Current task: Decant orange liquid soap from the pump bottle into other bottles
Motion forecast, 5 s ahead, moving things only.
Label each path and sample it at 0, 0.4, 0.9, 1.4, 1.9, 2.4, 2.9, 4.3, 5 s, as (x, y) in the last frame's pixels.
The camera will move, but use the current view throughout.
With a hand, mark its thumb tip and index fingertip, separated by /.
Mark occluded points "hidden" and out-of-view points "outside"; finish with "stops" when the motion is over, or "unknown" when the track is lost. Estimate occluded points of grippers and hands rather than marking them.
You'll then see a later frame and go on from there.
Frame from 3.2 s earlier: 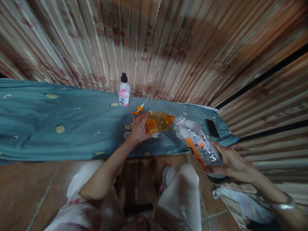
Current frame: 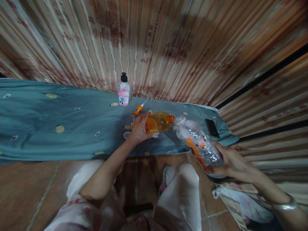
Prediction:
orange translucent soap bottle: (159, 123) (159, 123) (159, 122) (159, 123) (158, 122) (155, 119) (156, 120) (152, 119) (152, 119)
clear plastic bottle with orange and white label: (200, 146) (200, 146) (199, 146) (199, 146) (191, 142) (183, 141) hidden (177, 125) (188, 120)
left hand: (154, 133)/(149, 113) (154, 133)/(149, 113) (153, 133)/(149, 113) (153, 133)/(149, 113) (153, 132)/(148, 113) (153, 130)/(148, 110) (152, 130)/(148, 111) (150, 130)/(145, 111) (151, 129)/(144, 109)

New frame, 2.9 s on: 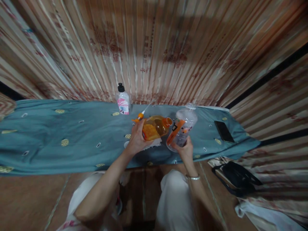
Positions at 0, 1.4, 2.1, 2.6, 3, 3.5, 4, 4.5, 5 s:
clear plastic bottle with orange and white label: hidden (180, 131) (191, 125) (184, 133) (188, 132) (193, 132) (194, 131) (197, 130) (198, 131)

